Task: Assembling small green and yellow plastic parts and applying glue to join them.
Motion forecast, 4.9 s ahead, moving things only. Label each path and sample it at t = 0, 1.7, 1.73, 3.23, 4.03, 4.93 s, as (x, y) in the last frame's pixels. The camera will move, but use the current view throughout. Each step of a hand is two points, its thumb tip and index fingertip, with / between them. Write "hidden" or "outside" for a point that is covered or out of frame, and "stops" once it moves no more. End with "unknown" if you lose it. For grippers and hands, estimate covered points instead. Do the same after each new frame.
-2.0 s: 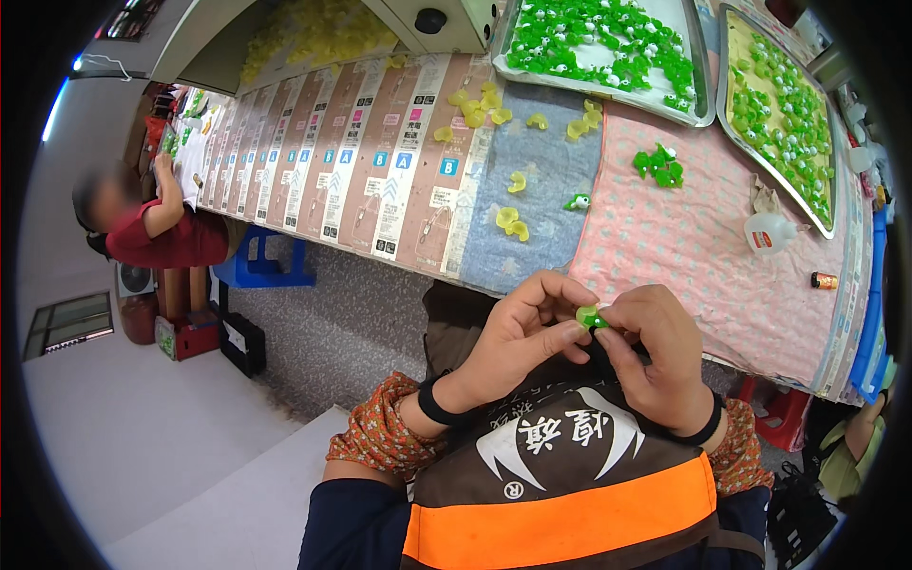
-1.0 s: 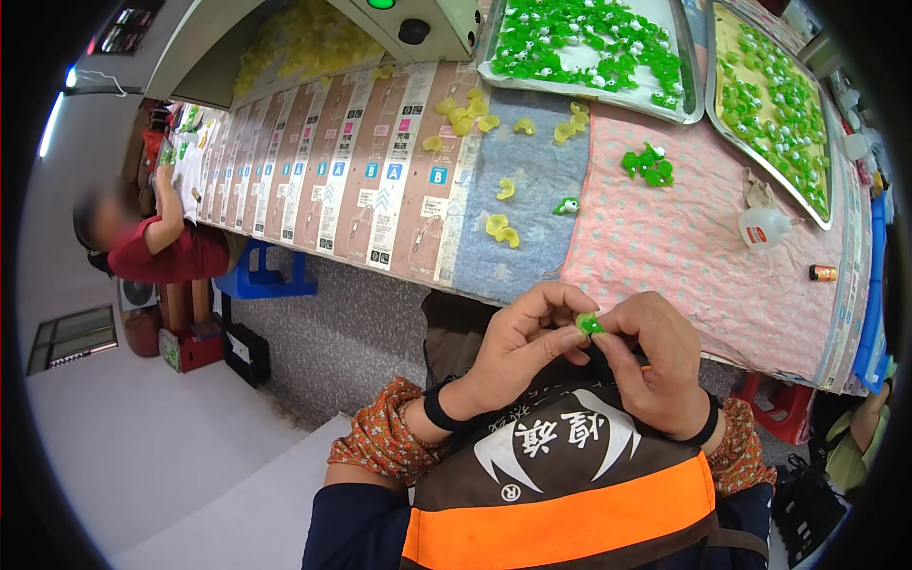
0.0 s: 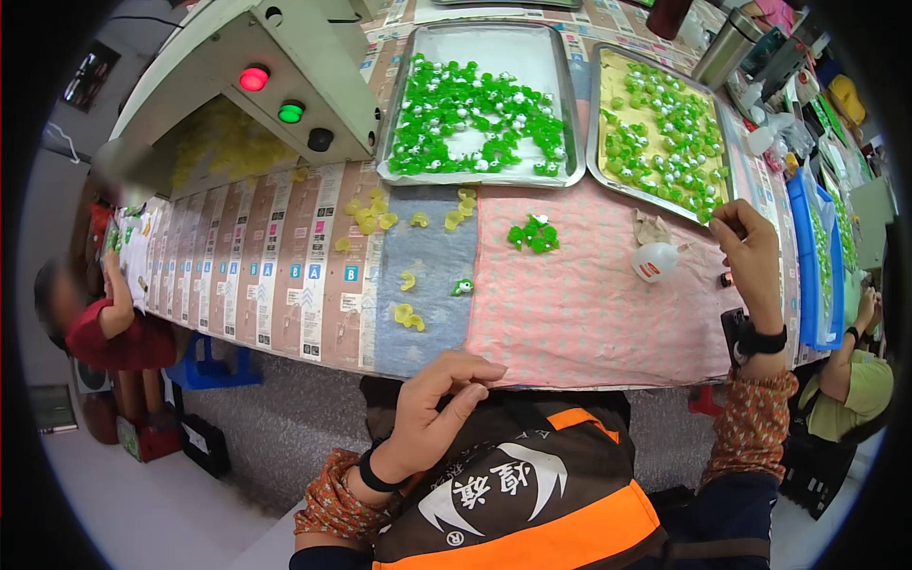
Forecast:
white glue bottle: (654, 261) (551, 348) (550, 347) (563, 420) (531, 362) (539, 369)
yellow plastic shell: (408, 281) (506, 357) (507, 357) (465, 407) (497, 371) (497, 383)
left hand: (476, 390)/(490, 371) (499, 367)/(507, 342) (499, 369)/(509, 343) (464, 376)/(485, 361) (473, 363)/(495, 327) (486, 371)/(497, 372)
right hand: (715, 222)/(717, 224) (511, 365)/(531, 336) (512, 364)/(532, 337) (540, 436)/(547, 394) (511, 368)/(521, 342) (514, 385)/(517, 357)

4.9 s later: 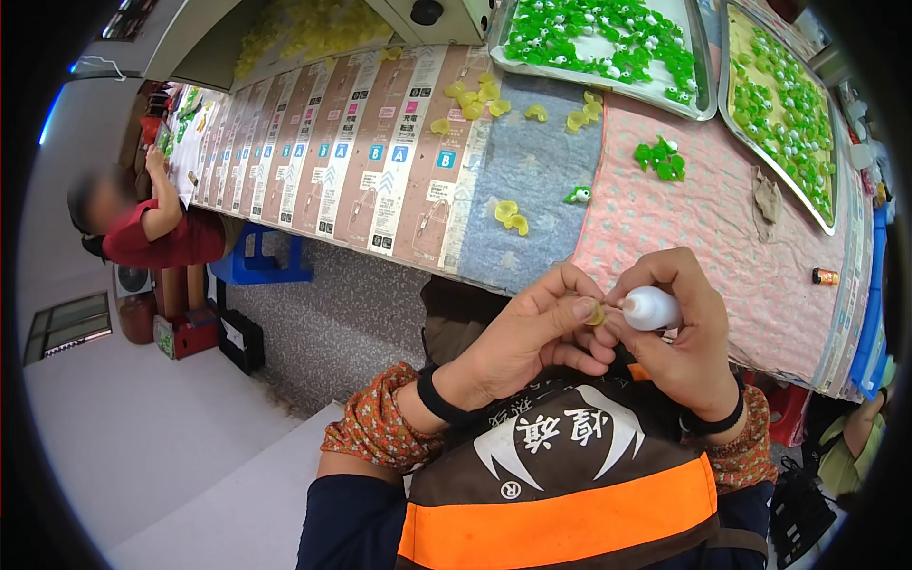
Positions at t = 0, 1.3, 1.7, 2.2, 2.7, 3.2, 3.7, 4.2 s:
white glue bottle: (651, 309) (660, 292) (636, 296) (634, 322) (634, 309) (634, 306) (667, 338) (646, 363)
yellow plastic shell: (594, 315) (576, 288) (594, 307) (604, 343) (593, 303) (587, 301) (567, 288) (570, 295)
left hand: (589, 298)/(595, 303) (576, 282)/(600, 255) (588, 293)/(601, 257) (591, 316)/(596, 313) (573, 302)/(580, 291) (572, 304)/(588, 279) (538, 285)/(580, 264) (545, 291)/(582, 270)
right hand: (618, 320)/(633, 290) (627, 291)/(649, 269) (611, 300)/(626, 274) (617, 338)/(620, 296) (604, 319)/(620, 285) (605, 317)/(622, 283) (637, 351)/(659, 295) (617, 374)/(640, 336)

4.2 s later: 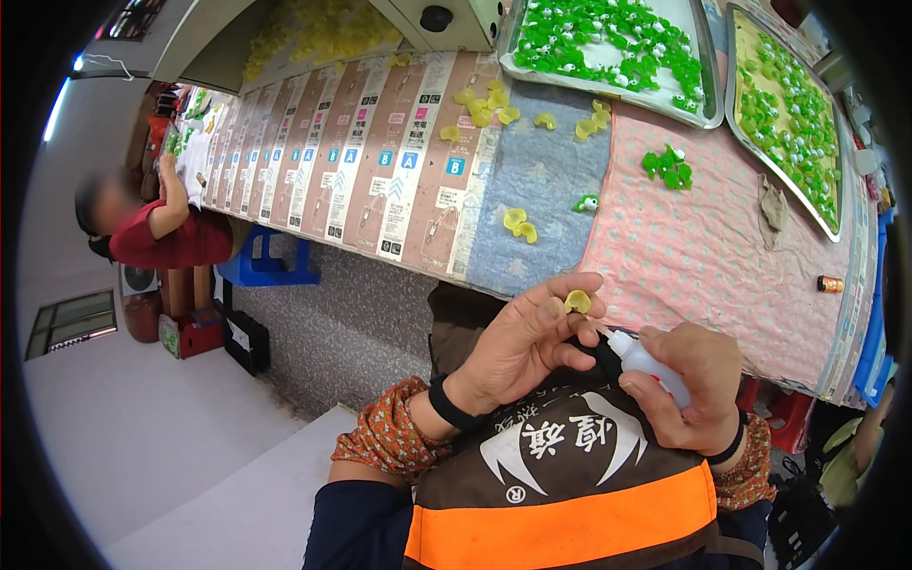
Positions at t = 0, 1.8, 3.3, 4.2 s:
white glue bottle: (651, 370) (643, 363) (638, 360) (676, 356)
right hand: (622, 381)/(645, 344) (621, 374)/(641, 333) (613, 372)/(636, 330) (650, 377)/(676, 322)

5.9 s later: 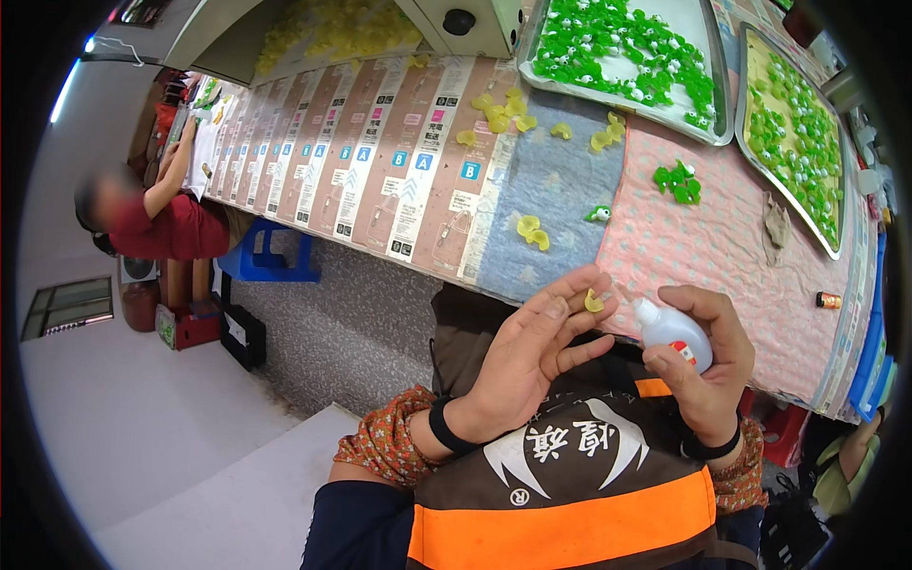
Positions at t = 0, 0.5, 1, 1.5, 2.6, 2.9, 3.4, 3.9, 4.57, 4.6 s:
white glue bottle: (674, 336) (666, 317) (628, 327) (650, 321) (645, 314) (650, 311) (668, 299) (678, 300) (675, 368) (675, 369)
yellow plastic shell: (593, 301) (603, 328) (604, 346) (604, 334) (607, 325) (609, 328) (619, 315) (604, 304) (593, 302) (594, 302)
left hand: (559, 295)/(587, 271) (595, 321)/(609, 284) (599, 333)/(615, 297) (597, 332)/(606, 296) (599, 331)/(611, 288) (600, 331)/(611, 287) (608, 330)/(619, 296) (594, 315)/(609, 290) (584, 318)/(593, 283) (585, 318)/(593, 284)
right hand: (647, 358)/(672, 298) (642, 327)/(661, 285) (621, 341)/(624, 303) (630, 329)/(648, 296) (627, 319)/(645, 289) (627, 319)/(647, 290) (636, 304)/(659, 277) (651, 308)/(673, 273) (647, 377)/(666, 342) (646, 376)/(665, 342)

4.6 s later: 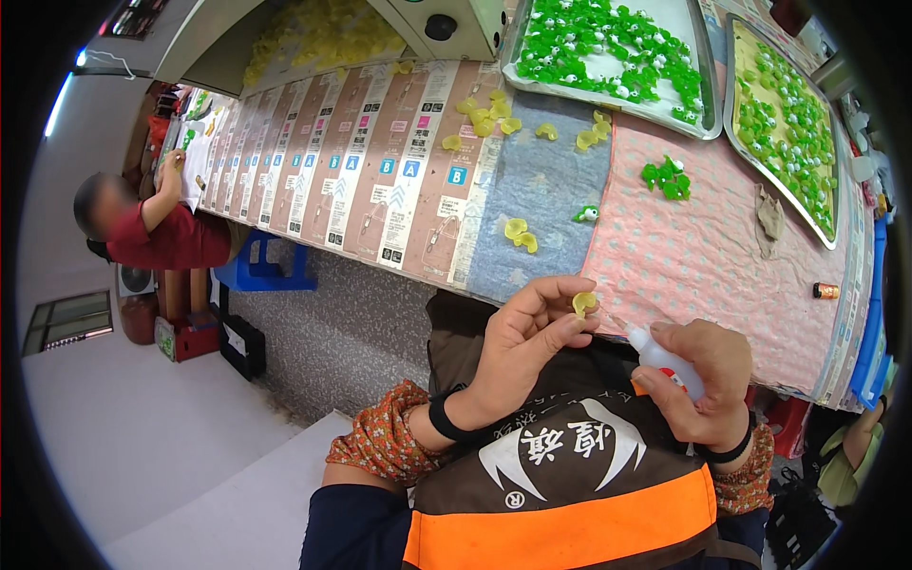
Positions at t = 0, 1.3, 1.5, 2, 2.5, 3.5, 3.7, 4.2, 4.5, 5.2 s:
white glue bottle: (668, 368) (653, 376) (648, 376) (647, 376) (646, 372) (782, 259) (775, 253) (727, 257) stops
left hand: (575, 320)/(583, 285) (555, 311)/(575, 280) (554, 311)/(574, 280) (553, 315)/(571, 278) (565, 315)/(574, 283) (570, 307)/(581, 283) (574, 308)/(587, 283) (571, 307)/(586, 282) (560, 312)/(577, 286) (563, 312)/(577, 285)
right hand: (639, 376)/(657, 341) (622, 387)/(644, 348) (616, 387)/(639, 349) (613, 386)/(638, 349) (616, 378)/(641, 337) (774, 264)/(788, 226) (766, 263)/(774, 234) (750, 241)/(748, 220) (777, 228)/(779, 207) (729, 221)/(733, 211)

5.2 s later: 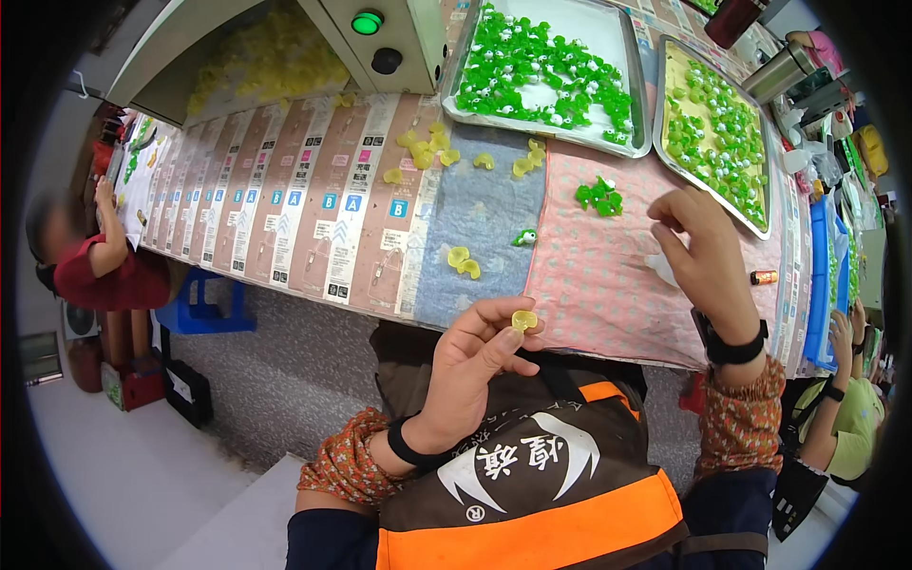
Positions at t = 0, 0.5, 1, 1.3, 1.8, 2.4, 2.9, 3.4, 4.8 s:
yellow plastic shell: (524, 322) (520, 321) (527, 324) (533, 328) (543, 336) (551, 344) (551, 348) (551, 351) (553, 356)
green plastic figure with white face: hidden (632, 197) (606, 289) (616, 289) (602, 311) (555, 348) (557, 350) stops
right hand: (664, 229)/(666, 220) (635, 198)/(631, 186) (608, 297)/(615, 283) (623, 297)/(627, 287) (617, 324)/(620, 313) (568, 361)/(575, 348) (569, 361)/(575, 351) (568, 363)/(573, 352) (568, 367)/(566, 358)

